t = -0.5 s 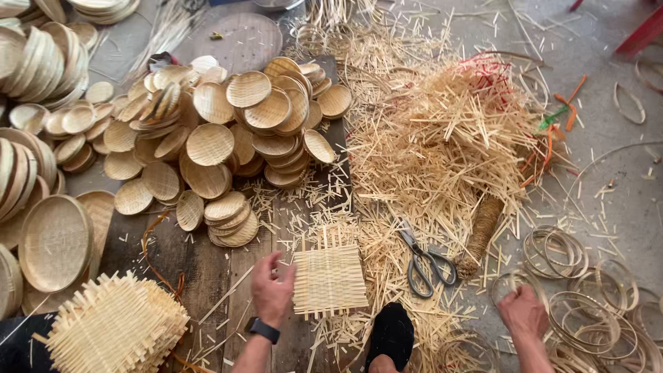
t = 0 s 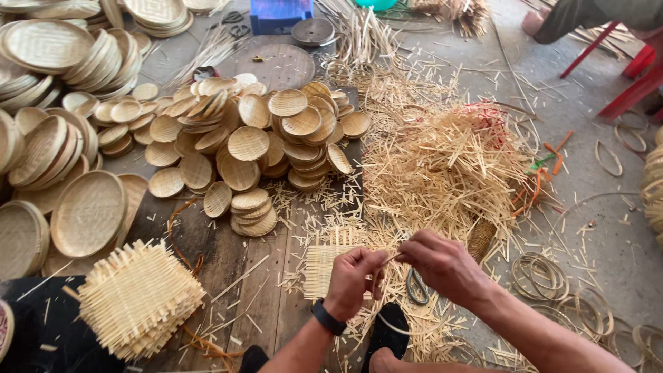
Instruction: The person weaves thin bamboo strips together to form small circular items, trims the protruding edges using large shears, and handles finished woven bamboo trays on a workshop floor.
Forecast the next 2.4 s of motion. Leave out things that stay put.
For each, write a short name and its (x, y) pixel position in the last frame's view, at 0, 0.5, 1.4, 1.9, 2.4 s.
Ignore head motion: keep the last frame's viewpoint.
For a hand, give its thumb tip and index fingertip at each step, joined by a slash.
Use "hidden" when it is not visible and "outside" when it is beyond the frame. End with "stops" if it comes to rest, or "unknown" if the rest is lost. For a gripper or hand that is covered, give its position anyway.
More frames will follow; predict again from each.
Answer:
thin bamboo ring: (400, 294) (368, 315) (332, 262) (338, 261) (343, 270)
left hand: (374, 247)/(381, 261) (319, 242)/(331, 281) (316, 234)/(310, 248) (313, 232)/(318, 238) (323, 267)/(321, 263)
right hand: (401, 258)/(399, 251) (345, 282)/(347, 276) (353, 230)/(361, 252) (359, 242)/(358, 249) (362, 263)/(365, 260)

